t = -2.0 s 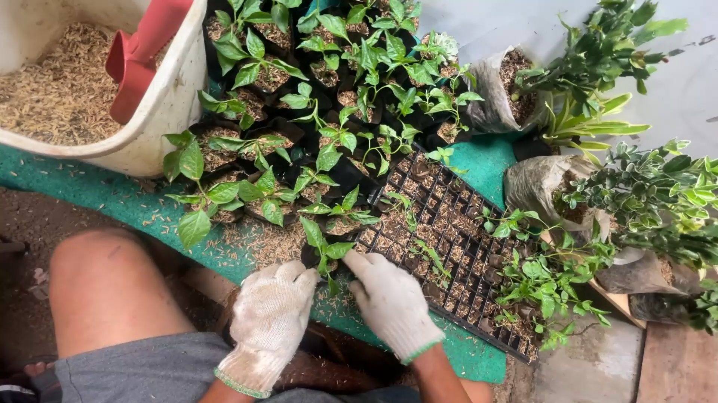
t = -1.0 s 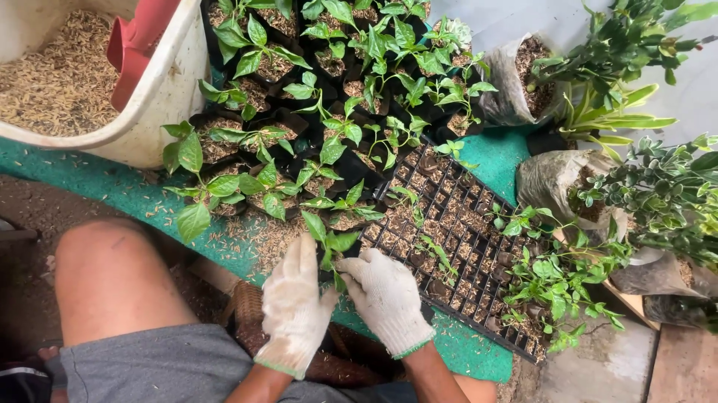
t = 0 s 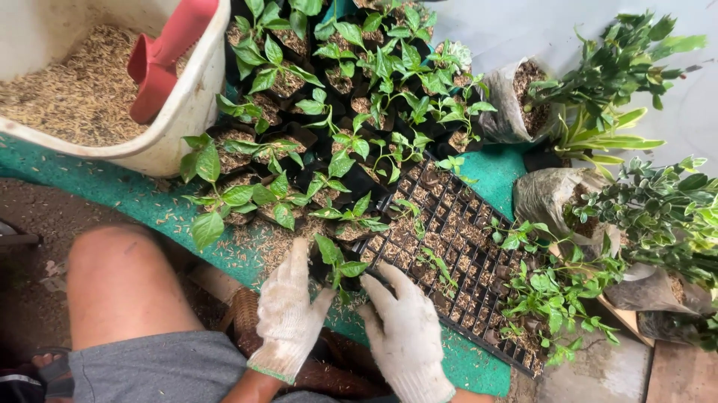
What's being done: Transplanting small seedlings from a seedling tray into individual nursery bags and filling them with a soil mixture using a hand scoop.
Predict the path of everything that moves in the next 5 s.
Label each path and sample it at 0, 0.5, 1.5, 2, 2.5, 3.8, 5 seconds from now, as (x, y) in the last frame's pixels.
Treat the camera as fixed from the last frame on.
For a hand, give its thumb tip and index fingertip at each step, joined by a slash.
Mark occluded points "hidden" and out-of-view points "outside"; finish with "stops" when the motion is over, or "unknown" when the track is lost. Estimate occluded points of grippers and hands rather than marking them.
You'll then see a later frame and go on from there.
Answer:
red hand scoop: (160, 65) (160, 65) (107, 59) (78, 54) (40, 47) (456, 303) (403, 287)
white plastic bucket of soil mix: (107, 78) (107, 78) (109, 47) (97, 37) (50, 14) (140, 108) (140, 108)
left hand: (330, 289)/(296, 238) (72, 114)/(74, 78) outside outside outside (335, 289)/(325, 238) (333, 311)/(337, 286)
right hand: (364, 309)/(364, 277) (368, 227)/(381, 184) (171, 60)/(184, 66) (123, 61)/(133, 78) (93, 52)/(109, 49) (478, 358)/(464, 326) (433, 327)/(436, 293)

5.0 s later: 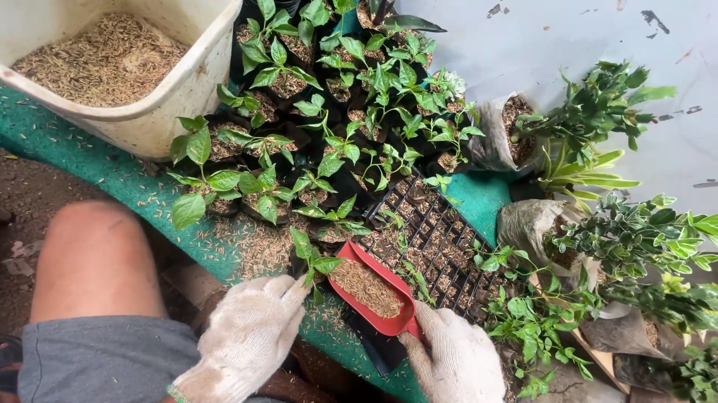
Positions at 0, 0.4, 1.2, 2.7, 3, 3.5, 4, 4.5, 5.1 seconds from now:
red hand scoop: (376, 293) (375, 293) (389, 285) (98, 61) outside (263, 106) (398, 302) (380, 311) (368, 299)
white plastic bucket of soil mix: (118, 65) (118, 65) (118, 65) outside outside (150, 37) stops
left hand: (300, 311)/(307, 285) (302, 311)/(309, 282) (302, 311)/(309, 276) outside outside outside (365, 262)/(369, 203) (276, 278)/(284, 244) (283, 275)/(295, 249)
right hand: (402, 337)/(409, 304) (405, 338)/(414, 302) (420, 338)/(429, 295) (121, 48)/(141, 54) outside/(157, 14) (282, 141)/(291, 157) (432, 354)/(422, 342) (405, 349)/(405, 344) (398, 342)/(409, 319)

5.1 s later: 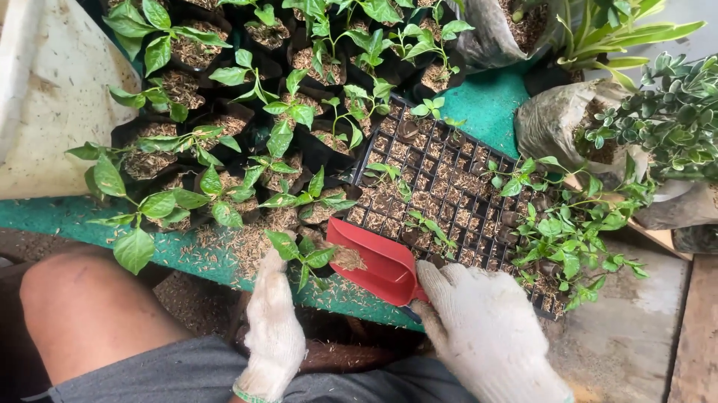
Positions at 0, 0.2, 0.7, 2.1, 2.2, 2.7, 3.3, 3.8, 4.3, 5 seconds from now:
red hand scoop: (377, 264) (372, 265) (428, 223) outside stops
left hand: (271, 274)/(282, 237) (274, 272)/(283, 239) (286, 267)/(281, 233) (301, 294)/(312, 263) (304, 298)/(316, 269) (308, 297)/(315, 278) (299, 289)/(302, 265) (300, 287)/(282, 299) (287, 270)/(286, 289) (277, 270)/(275, 288)
right hand: (417, 306)/(425, 277) (416, 312)/(423, 283) (410, 267)/(420, 218) (331, 299)/(331, 279) (329, 303)/(328, 283) (330, 297)/(327, 282) (338, 292)/(327, 253) (331, 288)/(328, 268) (333, 280)/(329, 267) (323, 272)/(306, 249)

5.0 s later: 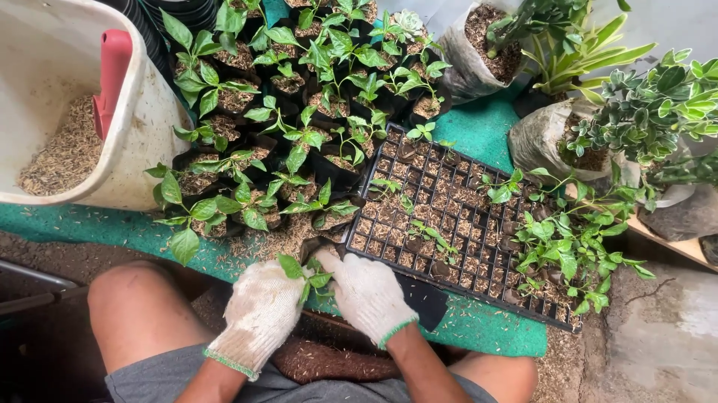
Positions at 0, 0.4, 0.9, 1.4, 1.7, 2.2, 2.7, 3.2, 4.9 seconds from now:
seedling in black nursery bag: (315, 264) (322, 264) (310, 261) (289, 234) (290, 231) (292, 226) (295, 237) (317, 262) (458, 102)
left hand: (292, 272)/(291, 292) (301, 287)/(301, 288) (302, 291)/(297, 267) (289, 267)/(271, 235) (287, 264)/(278, 238) (285, 257)/(282, 246) (301, 268)/(277, 233) (321, 302)/(325, 266) unknown
right hand: (333, 277)/(318, 256) (340, 277)/(349, 291) (330, 282)/(321, 274) (307, 261)/(303, 245) (310, 259)/(301, 242) (311, 257)/(304, 235) (309, 263)/(306, 256) (331, 305)/(327, 280) (451, 129)/(452, 124)

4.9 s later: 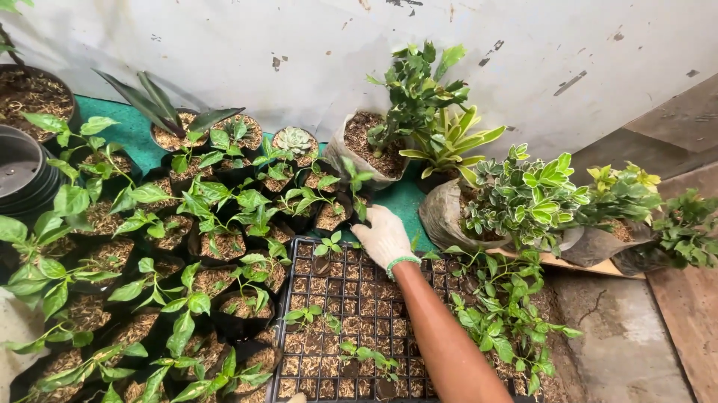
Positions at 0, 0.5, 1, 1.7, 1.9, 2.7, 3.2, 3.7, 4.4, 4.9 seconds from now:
right hand: (356, 230)/(357, 222) (338, 323)/(323, 297) outside/(293, 398) outside outside outside outside outside outside outside

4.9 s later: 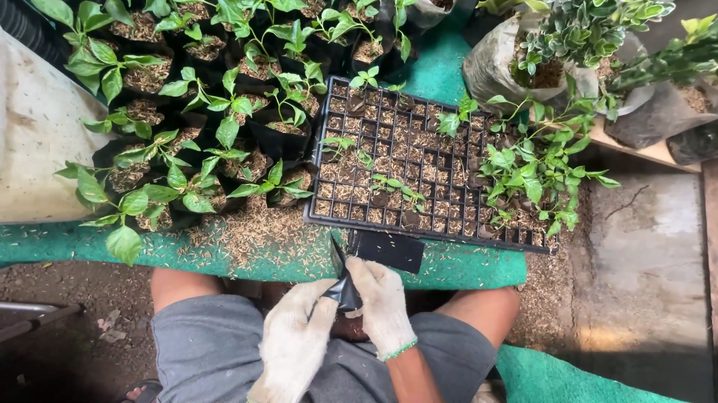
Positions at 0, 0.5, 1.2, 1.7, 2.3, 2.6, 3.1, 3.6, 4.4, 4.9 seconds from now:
white plastic bucket of soil mix: (43, 134) (43, 134) (43, 134) (43, 134) (43, 134) (43, 134) (43, 134) (43, 134) (100, 179) (75, 173)
empty black nursery bag: (343, 285) (329, 281) (332, 272) (336, 272) (339, 262) (335, 278) (294, 293) outside outside hidden
left hand: (324, 302)/(335, 282) (310, 289)/(318, 262) (310, 287)/(313, 258) (323, 274)/(319, 261) (341, 281)/(338, 262) (338, 305)/(323, 264) (298, 280)/(293, 241) outside outside outside
right hand: (350, 257)/(357, 286) (356, 278)/(338, 286) (349, 277)/(364, 300) (355, 279)/(360, 261) (346, 293)/(351, 312) (351, 298)/(362, 303) (315, 295)/(342, 288) outside outside/(18, 157) (54, 199)/(8, 181)

